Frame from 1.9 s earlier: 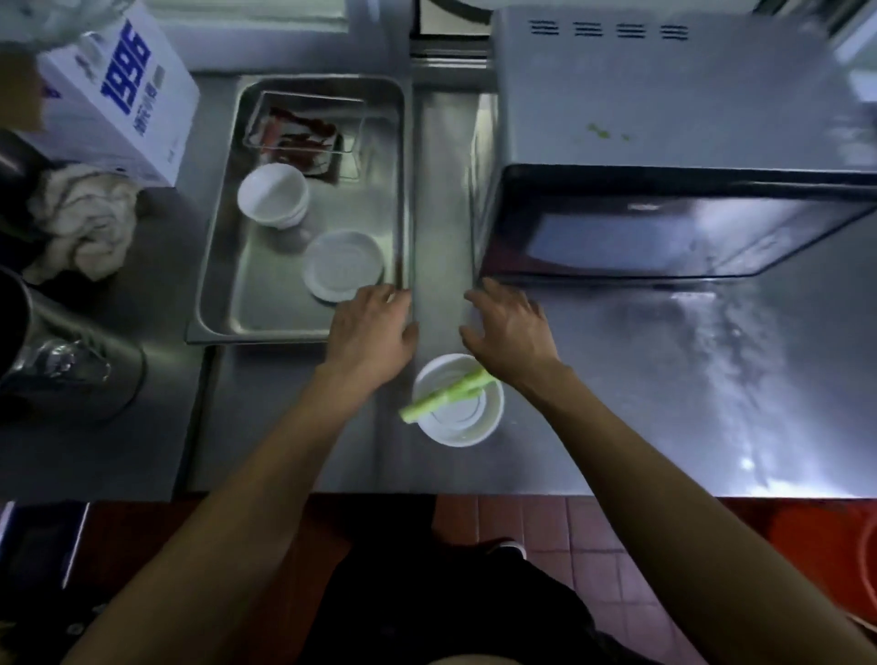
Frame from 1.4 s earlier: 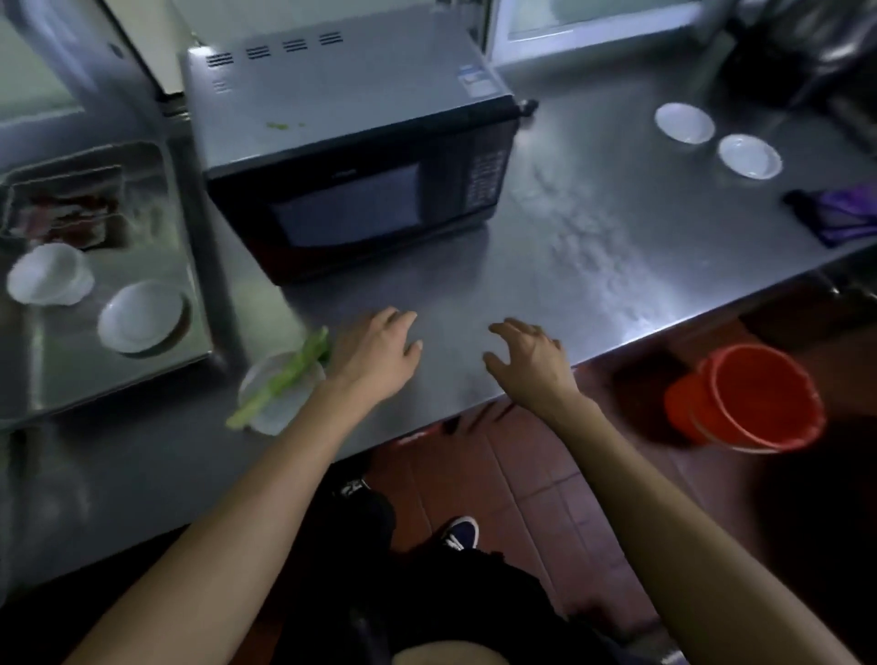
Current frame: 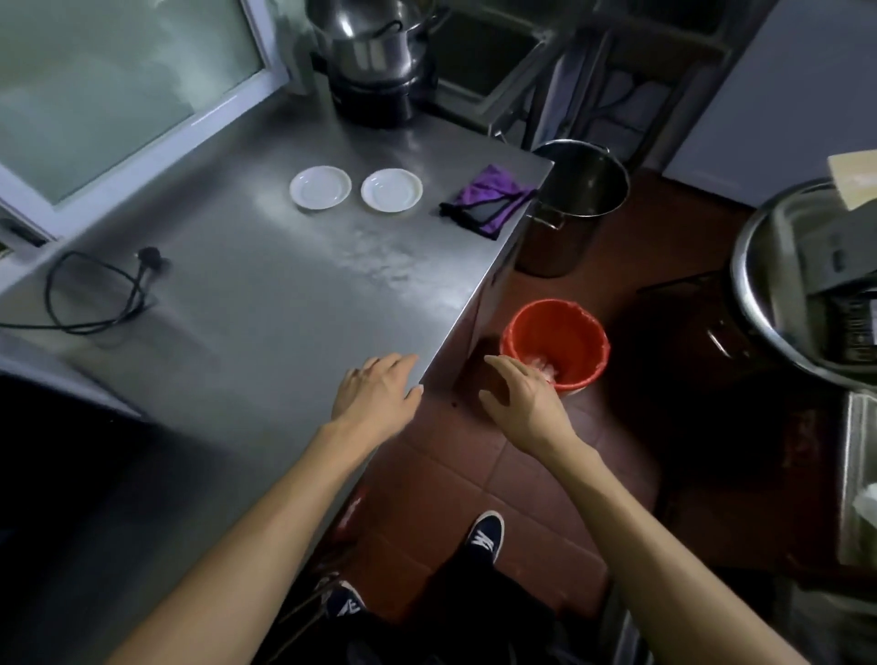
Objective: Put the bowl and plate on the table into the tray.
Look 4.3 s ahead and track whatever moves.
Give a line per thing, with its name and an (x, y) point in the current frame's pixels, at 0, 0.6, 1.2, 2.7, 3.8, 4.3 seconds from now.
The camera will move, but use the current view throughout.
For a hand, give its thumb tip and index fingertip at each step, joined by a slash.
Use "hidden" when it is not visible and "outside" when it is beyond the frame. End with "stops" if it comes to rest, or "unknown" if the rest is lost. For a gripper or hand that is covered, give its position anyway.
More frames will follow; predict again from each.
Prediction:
small white plate: (319, 186) (319, 186) (319, 186) (319, 186) (323, 207) (299, 244)
small white plate: (392, 189) (392, 189) (392, 189) (392, 189) (384, 186) (348, 199)
left hand: (417, 382)/(411, 351) (429, 309)/(418, 291) (351, 246)/(340, 232) (348, 195)/(319, 171) (358, 205)/(320, 182) (341, 236)/(287, 213)
right hand: (485, 397)/(490, 359) (488, 305)/(488, 277) (404, 232)/(400, 210) (381, 214)/(364, 179) (382, 212)/(362, 180) (353, 231)/(319, 196)

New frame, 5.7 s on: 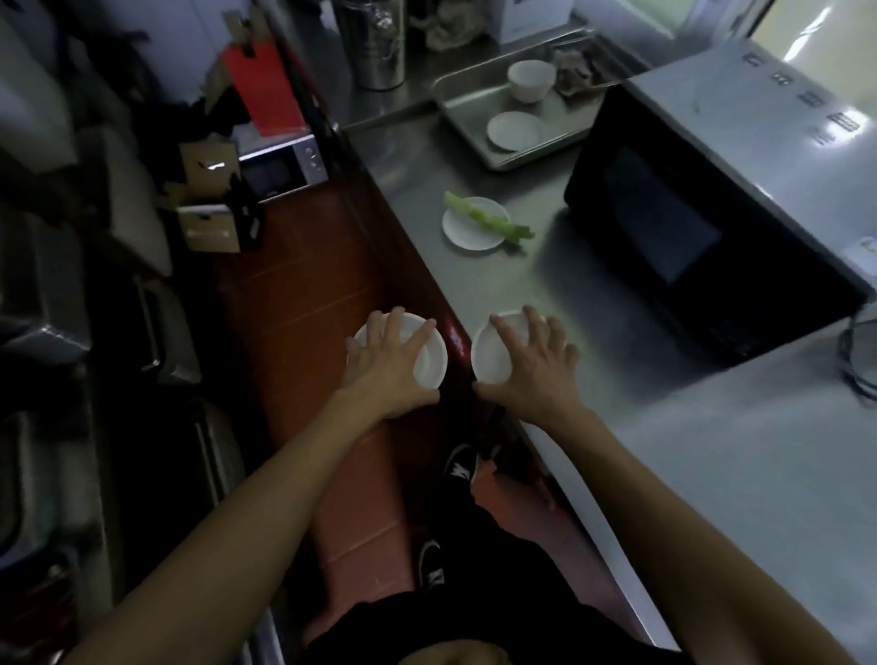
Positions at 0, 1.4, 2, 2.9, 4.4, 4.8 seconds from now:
small white plate: (401, 355) (362, 162) (420, 104) (481, 76) (519, 122) (520, 132)
small white plate: (517, 351) (440, 174) (485, 122) (522, 114) hidden hidden
left hand: (439, 396)/(432, 318) (381, 188)/(387, 135) (428, 130)/(445, 81) (482, 100)/(508, 62) (510, 143)/(548, 119) (513, 153)/(549, 129)
right hand: (475, 387)/(498, 315) (404, 200)/(438, 151) (448, 142)/(489, 101) (487, 122)/(526, 97) (535, 119)/(561, 113) (530, 134)/(551, 128)

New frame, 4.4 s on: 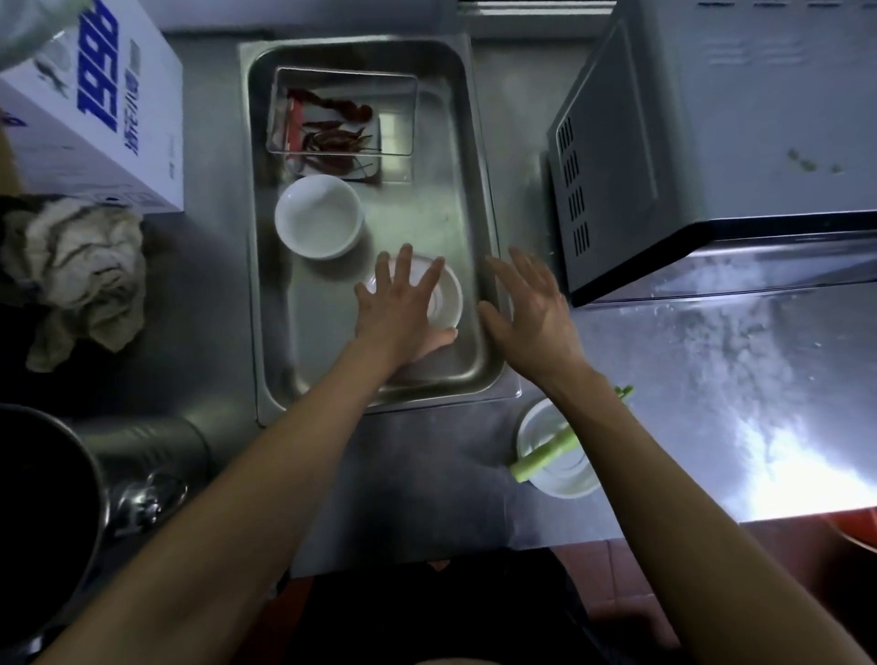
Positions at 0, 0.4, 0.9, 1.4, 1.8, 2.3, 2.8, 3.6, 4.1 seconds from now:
green celery stalk: (562, 441) (562, 441) (562, 441) (562, 441) (562, 441) (572, 427) (652, 437) (682, 450) (670, 415)
left hand: (455, 335)/(437, 256) (457, 330)/(440, 256) (480, 326)/(454, 275) (527, 413)/(522, 355) (532, 484)/(533, 432) (546, 472)/(523, 425) (589, 477)/(571, 425) (620, 492)/(601, 415) (624, 502)/(594, 419)
right hand: (488, 305)/(495, 260) (497, 320)/(499, 282) (511, 337)/(511, 299) (568, 428)/(571, 386) (591, 490)/(577, 448) (579, 463)/(557, 442) (645, 450)/(637, 431) (678, 459)/(673, 448) (672, 431)/(670, 421)

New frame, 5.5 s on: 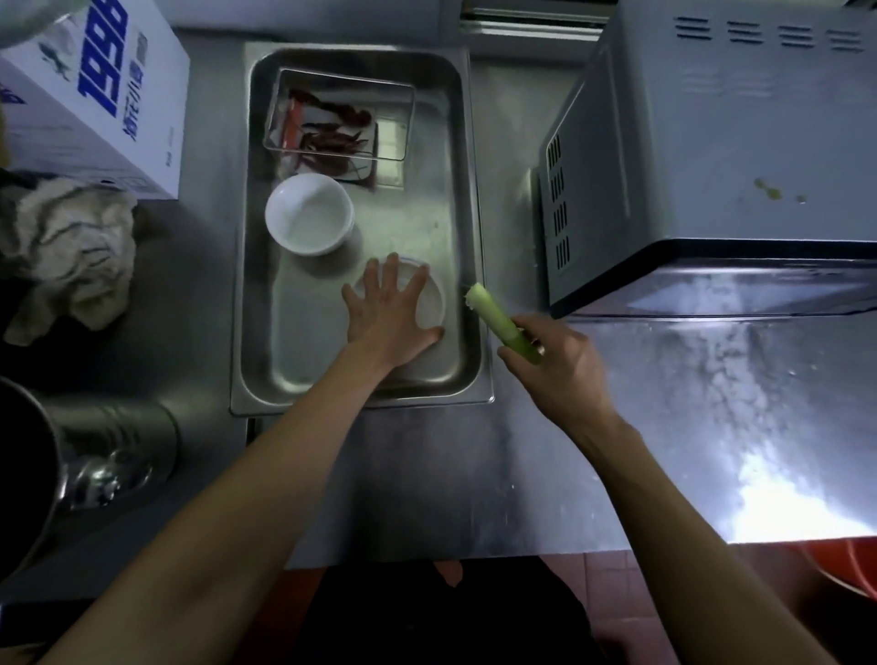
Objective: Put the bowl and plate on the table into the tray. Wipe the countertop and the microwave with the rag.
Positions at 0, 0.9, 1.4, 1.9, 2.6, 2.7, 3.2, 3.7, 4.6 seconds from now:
green celery stalk: (513, 333) (404, 266) (403, 286) (402, 289) (416, 316) (416, 316) (416, 316) (416, 316) hidden
left hand: (442, 330)/(424, 263) (374, 324)/(354, 278) (358, 322)/(342, 282) (369, 325)/(361, 283) (562, 425)/(558, 368) (606, 448)/(605, 388) (810, 540)/(827, 477) outside outside
right hand: (503, 349)/(510, 328) (392, 269)/(401, 256) (393, 281)/(405, 271) (396, 288)/(408, 278) (622, 433)/(624, 397) (673, 461)/(676, 425) (869, 575)/(867, 539) outside outside

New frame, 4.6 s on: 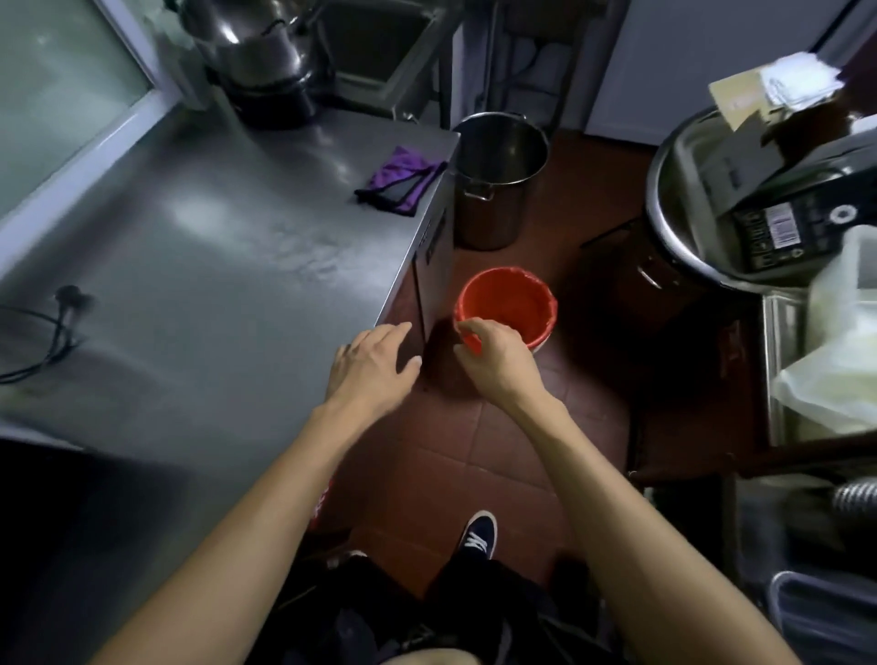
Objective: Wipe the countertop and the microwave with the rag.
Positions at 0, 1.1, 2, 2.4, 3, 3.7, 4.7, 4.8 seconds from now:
purple and black rag: (401, 181) (401, 181) (395, 174) (391, 178) (390, 205) (310, 310) (20, 637) outside
left hand: (415, 355)/(403, 320) (370, 230)/(359, 216) (408, 201)/(386, 179) (393, 205)/(378, 187) (388, 227)/(377, 213) (322, 346)/(296, 327) outside outside
right hand: (461, 351)/(460, 330) (419, 224)/(413, 200) (417, 193)/(394, 168) (413, 186)/(395, 172) (414, 208)/(395, 201) (347, 303)/(313, 296) (70, 583)/(5, 606) (15, 611)/outside

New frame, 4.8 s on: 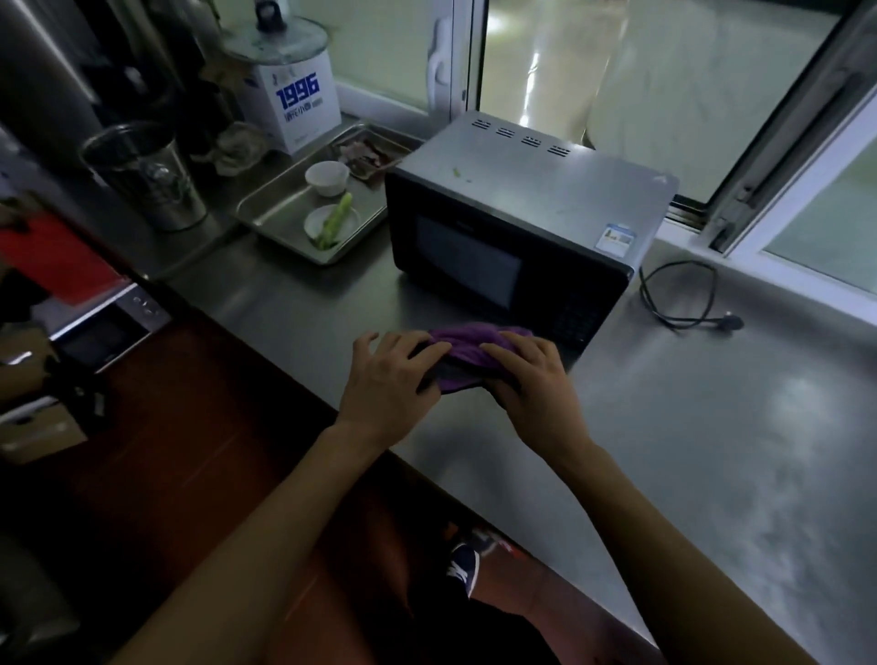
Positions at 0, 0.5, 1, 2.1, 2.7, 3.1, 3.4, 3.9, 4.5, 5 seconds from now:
purple and black rag: (469, 354) (472, 244) (457, 144) (449, 134) (529, 164) (600, 195) (615, 207) (606, 191) (541, 151) (483, 154)
left hand: (434, 384)/(440, 343) (435, 282)/(443, 245) (430, 179)/(438, 150) (413, 142)/(423, 146) (477, 176)/(486, 171) (519, 201)/(529, 190) (522, 208)/(529, 202) (494, 190)/(503, 179) (450, 159)/(456, 167) (421, 155)/(432, 158)
right hand: (491, 375)/(488, 344) (491, 270)/(487, 249) (480, 171)/(481, 155) (424, 163)/(451, 149) (498, 191)/(525, 178) (568, 223)/(596, 200) (582, 235)/(608, 213) (576, 202)/(599, 189) (519, 159)/(541, 147) (466, 180)/(487, 161)

